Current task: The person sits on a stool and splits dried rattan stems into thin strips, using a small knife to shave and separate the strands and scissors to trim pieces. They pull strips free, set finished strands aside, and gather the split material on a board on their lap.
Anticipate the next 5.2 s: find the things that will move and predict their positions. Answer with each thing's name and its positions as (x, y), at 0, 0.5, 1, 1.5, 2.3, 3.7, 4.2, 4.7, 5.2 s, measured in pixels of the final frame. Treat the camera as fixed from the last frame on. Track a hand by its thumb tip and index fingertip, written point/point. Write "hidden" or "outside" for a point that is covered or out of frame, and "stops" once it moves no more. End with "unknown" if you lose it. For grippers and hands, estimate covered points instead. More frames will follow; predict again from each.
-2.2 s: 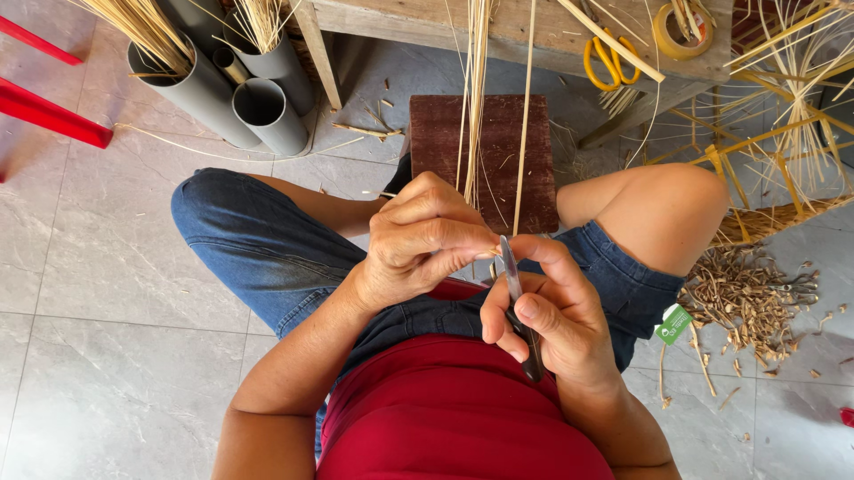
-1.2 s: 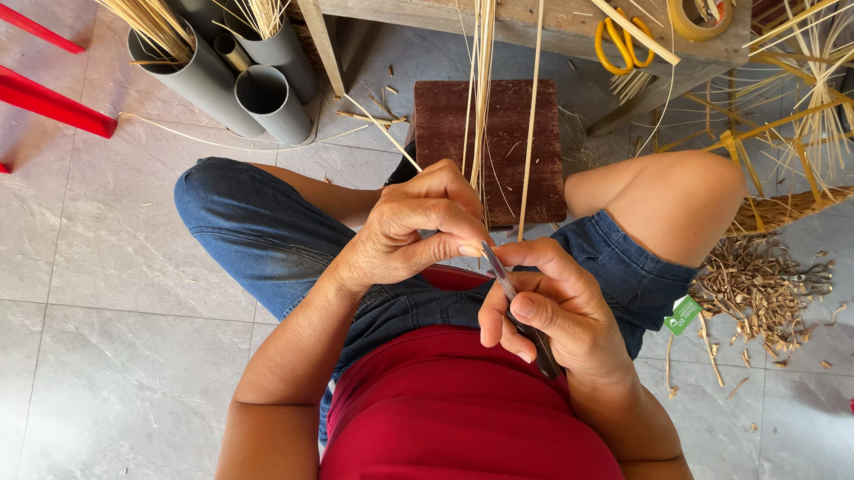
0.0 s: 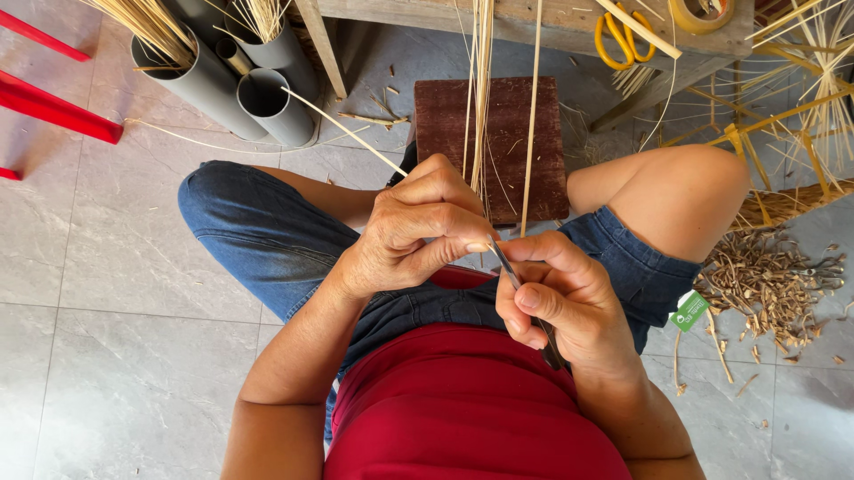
small black-handled knife: (526, 296) (526, 292) (525, 289) (524, 280) (529, 285) hidden hidden (741, 216) (557, 280)
thin rattan strip: (398, 171) (397, 175) (398, 180) (392, 188) (383, 197) (408, 291) (386, 262) (447, 202) (499, 203)
left hand: (486, 256)/(488, 242) (490, 251)/(488, 237) (495, 248)/(490, 237) (497, 251)/(493, 238) (492, 252)/(494, 236) (455, 477)/(487, 467) (486, 424)/(505, 387) (451, 217)/(457, 210) (492, 208)/(495, 201)
right hand: (528, 288)/(504, 247) (529, 282)/(508, 248) (531, 276)/(516, 251) (533, 266)/(523, 248) (529, 261)/(518, 241) unknown

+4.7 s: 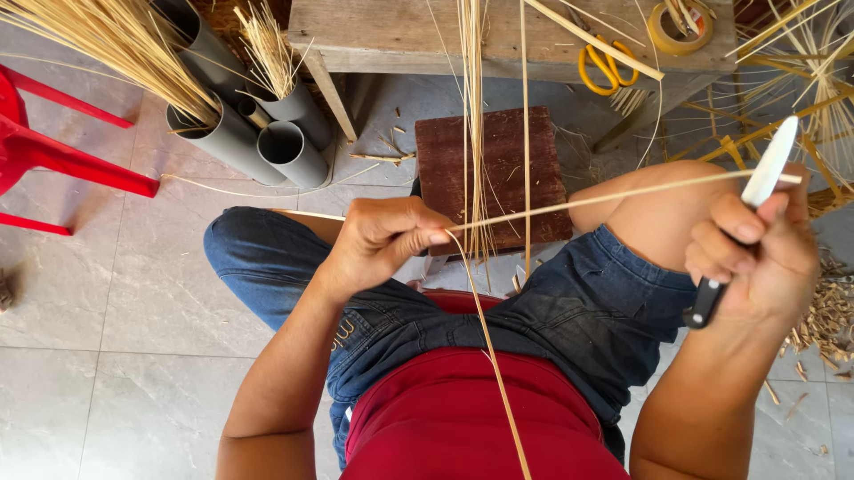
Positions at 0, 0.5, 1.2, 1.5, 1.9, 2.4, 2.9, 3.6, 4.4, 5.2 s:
small black-handled knife: (741, 224) (558, 298) (583, 231) (583, 248) (561, 238) (550, 236) (554, 204) (547, 201) (541, 195) (535, 192)
thin rattan strip: (447, 229) (495, 227) (503, 196) (527, 191) (523, 192) (511, 174) (492, 165) (500, 161) (496, 159) (487, 160)
left hand: (448, 243)/(455, 236) (489, 232)/(491, 226) (499, 202)/(498, 205) (518, 197)/(516, 199) (491, 191)/(497, 191) (500, 179)/(505, 180) (488, 170)/(491, 172) (474, 168)/(478, 170) (471, 166)/(477, 168) (479, 160)/(485, 160)
right hand: (788, 210)/(783, 203) (532, 272)/(518, 213) (587, 209)/(568, 174) (577, 220)/(556, 176) (560, 216)/(541, 187) (536, 206)/(522, 171) (544, 182)/(527, 154) (537, 178)/(519, 152) (530, 173)/(513, 151) (519, 170)/(505, 151)

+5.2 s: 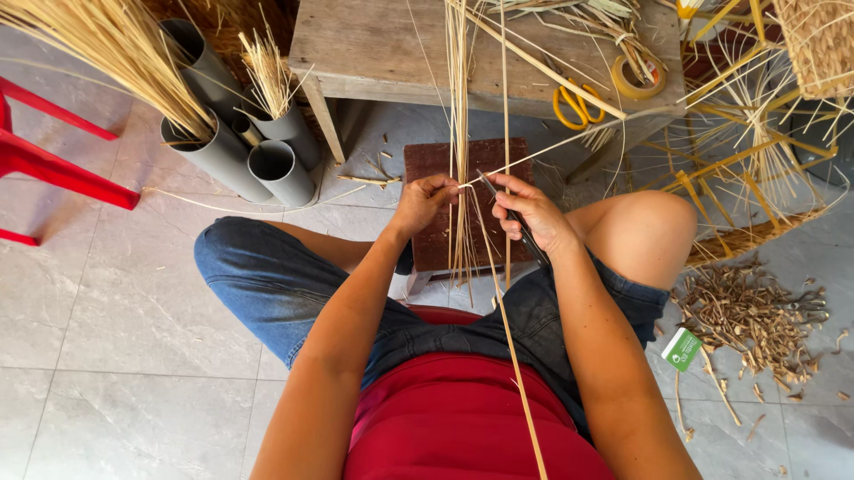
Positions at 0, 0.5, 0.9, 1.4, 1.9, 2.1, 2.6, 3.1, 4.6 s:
small black-handled knife: (514, 216) (507, 226) (504, 212) (494, 182) (498, 169) (500, 162) (536, 140) (485, 279) hidden
thin rattan strip: (470, 185) (471, 184) (468, 180) (496, 152) (428, 200) (436, 206) (436, 226) (416, 216) (438, 170)
left hand: (463, 185)/(468, 185) (470, 181)/(473, 184) (468, 180)/(468, 184) (439, 164)/(439, 167) (450, 154)/(472, 176) (467, 183)/(478, 188) (434, 229)/(445, 237) (435, 173)/(441, 177) (443, 169)/(450, 173)
right hand: (500, 196)/(487, 178) (484, 198)/(470, 179) (487, 191)/(473, 170) (487, 177)/(479, 150) (501, 166)/(488, 136) (502, 175)/(500, 139) (540, 151)/(555, 112) (449, 217)/(445, 226) (448, 126)/(444, 129)

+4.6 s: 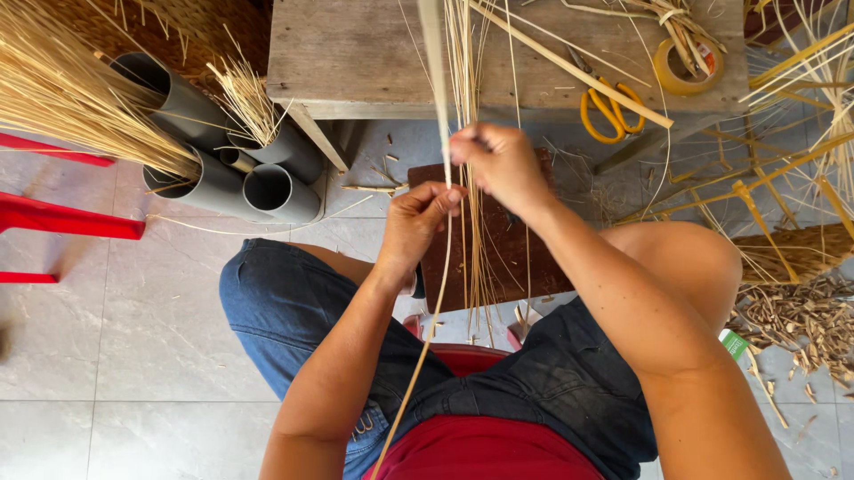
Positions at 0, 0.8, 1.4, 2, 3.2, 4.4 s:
small black-handled knife: hidden (785, 105) (507, 203) (535, 224) (531, 230) (534, 220)
thin rattan strip: (448, 193) (589, 130) (509, 141) (508, 169) (513, 177) (518, 162)
left hand: (453, 194)/(461, 195) (409, 206)/(415, 194) (517, 145)/(517, 121) (514, 175)/(510, 157) (514, 181)/(513, 165) (510, 180)/(506, 166)
right hand: (457, 142)/(452, 144) (825, 26)/(826, 40) (483, 172)/(481, 176) (553, 197)/(529, 153) (545, 211)/(528, 169) (542, 186)/(525, 160)

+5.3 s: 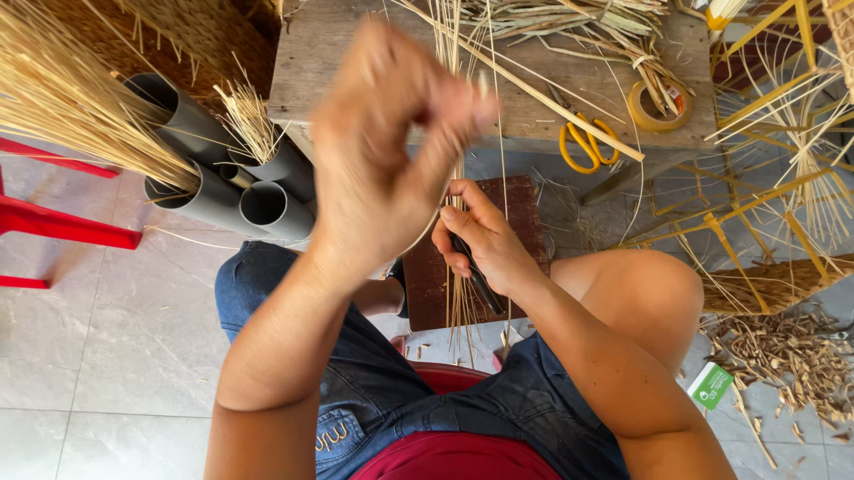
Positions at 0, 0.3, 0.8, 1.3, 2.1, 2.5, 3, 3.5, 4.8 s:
small black-handled knife: (470, 260) (480, 245) (485, 249) (489, 253) (495, 285) (533, 259) (537, 240) (571, 223) hidden
thin rattan strip: (454, 180) (458, 159) (458, 164) (463, 162) (380, 156) (443, 178) (454, 156) (454, 148) hidden
wider flat rattan strip: (502, 149) (502, 149) (502, 149) (502, 149) (502, 149) (502, 149) (521, 157) (570, 150) (376, 288)
left hand: (483, 102)/(454, 115) (476, 114)/(444, 65) (456, 103)/(454, 109) (472, 162)/(470, 156) (287, 50)/(310, 65) (442, 161)/(440, 167) (462, 194)/(455, 161) (468, 197)/(461, 169) (459, 262)/(477, 249)
right hand: (449, 208)/(434, 197) (464, 193)/(450, 193) (465, 190)/(454, 194) (469, 198)/(459, 203) (473, 241)/(470, 246) (508, 211)/(511, 209) (513, 203)/(514, 208) (560, 177)/(561, 180) (534, 308)/(536, 245)

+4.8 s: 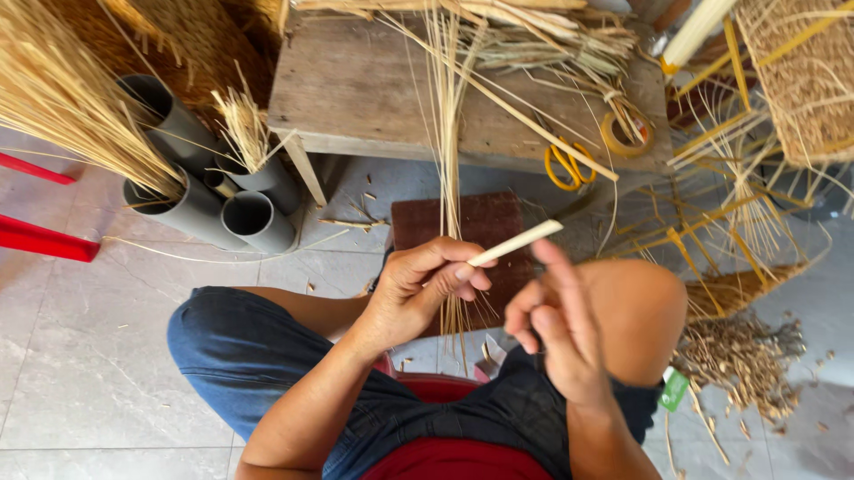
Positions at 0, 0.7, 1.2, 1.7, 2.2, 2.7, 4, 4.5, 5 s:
small black-handled knife: hidden (518, 377) (525, 424) (521, 426) (522, 419) (523, 421) (530, 429) (527, 426) (525, 424)
left hand: (469, 266)/(486, 254) (497, 336)/(510, 314) (479, 364)/(484, 352) (478, 376)/(478, 359) (481, 371)/(479, 356) (482, 373)/(478, 357) (488, 381)/(489, 365) stops
right hand: (537, 310)/(535, 252) (521, 393)/(517, 325) (536, 410)/(499, 349) (531, 414)/(495, 357) (532, 408)/(499, 357) (532, 408)/(500, 360) (542, 417)/(506, 371) stops

